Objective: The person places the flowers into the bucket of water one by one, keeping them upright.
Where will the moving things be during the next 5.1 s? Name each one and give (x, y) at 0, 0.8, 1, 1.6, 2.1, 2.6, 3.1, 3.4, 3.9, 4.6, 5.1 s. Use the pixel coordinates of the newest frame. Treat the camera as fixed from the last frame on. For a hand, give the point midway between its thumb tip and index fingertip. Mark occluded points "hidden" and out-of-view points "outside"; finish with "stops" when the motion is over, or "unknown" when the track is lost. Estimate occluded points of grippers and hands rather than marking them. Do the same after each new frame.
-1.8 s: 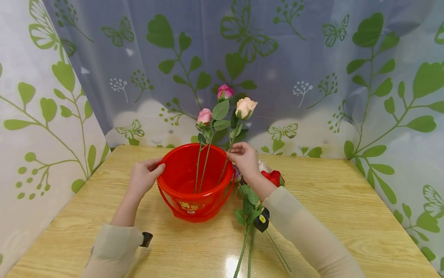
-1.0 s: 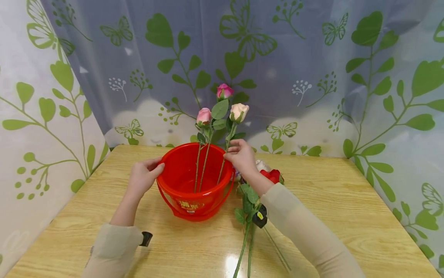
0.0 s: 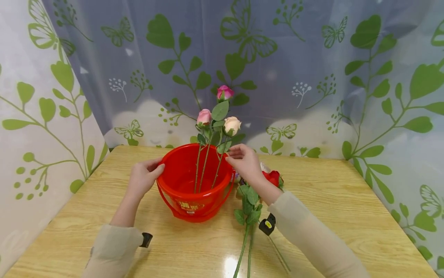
small red rosebud on bare stem: (276, 178) (276, 178) (276, 178) (276, 178) (276, 178) (276, 178) (276, 178) (292, 207) (292, 207) (297, 192) (296, 178)
right hand: (227, 154) (257, 168) (264, 171) (278, 181) (286, 191) (290, 200) (291, 204) (290, 207) (290, 208) (293, 193) (292, 177)

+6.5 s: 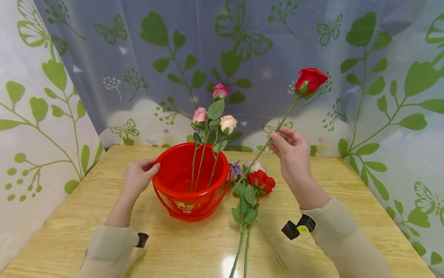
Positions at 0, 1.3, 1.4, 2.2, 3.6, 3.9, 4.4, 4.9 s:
small red rosebud on bare stem: (280, 126) (224, 128) (221, 130) (199, 137) (186, 149) (178, 152) stops
right hand: (272, 130) (219, 140) (217, 141) (199, 150) (191, 162) (192, 161) (200, 160) (225, 165)

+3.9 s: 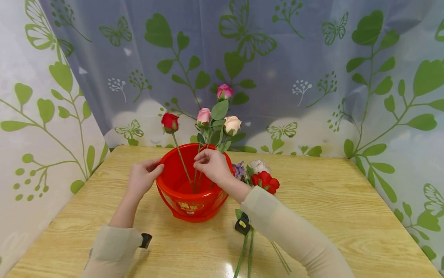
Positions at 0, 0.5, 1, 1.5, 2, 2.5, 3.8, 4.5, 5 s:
large open red rose with leaves: (262, 184) (262, 184) (262, 184) (262, 184) (262, 184) (262, 184) (262, 184) (250, 207) (253, 206)
right hand: (196, 162) (204, 162) (229, 167) (249, 177) (255, 192) (253, 208) (245, 234) stops

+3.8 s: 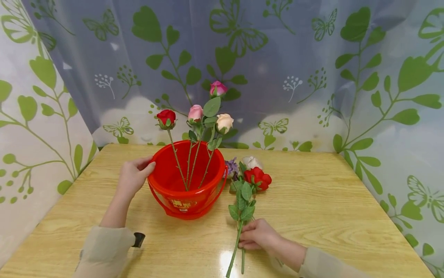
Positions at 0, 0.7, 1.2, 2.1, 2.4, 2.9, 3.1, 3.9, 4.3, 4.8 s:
large open red rose with leaves: (244, 204) (243, 204) (246, 202) (250, 196) (252, 191) (254, 177) (255, 171) (258, 130) (245, 109) (224, 104)
right hand: (238, 230) (234, 229) (236, 228) (241, 223) (243, 216) (245, 202) (246, 196) (245, 154) (234, 140) (215, 138)

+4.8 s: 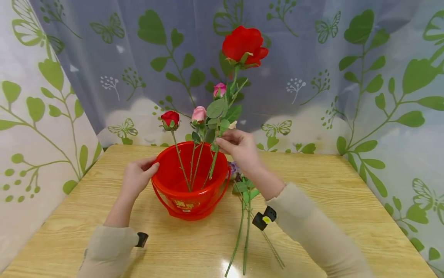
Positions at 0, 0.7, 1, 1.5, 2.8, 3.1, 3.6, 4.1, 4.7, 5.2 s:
large open red rose with leaves: (228, 106) (204, 127) (202, 134) (195, 139) (185, 155) stops
right hand: (218, 139) (204, 155) (201, 163) (200, 166) (200, 166) (206, 167) (225, 176) (236, 188) (245, 200) (247, 207)

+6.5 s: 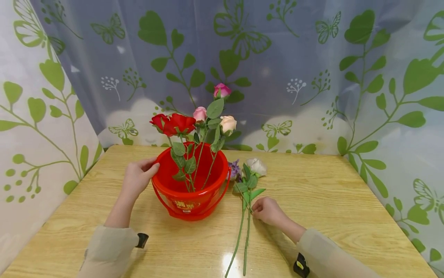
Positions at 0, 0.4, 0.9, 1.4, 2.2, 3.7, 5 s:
purple iris: (234, 169) (237, 159) (252, 142) (264, 122) (255, 71) (206, 98) (202, 114)
right hand: (253, 209) (253, 201) (254, 188) (255, 175) (240, 138) (208, 152) (205, 163)

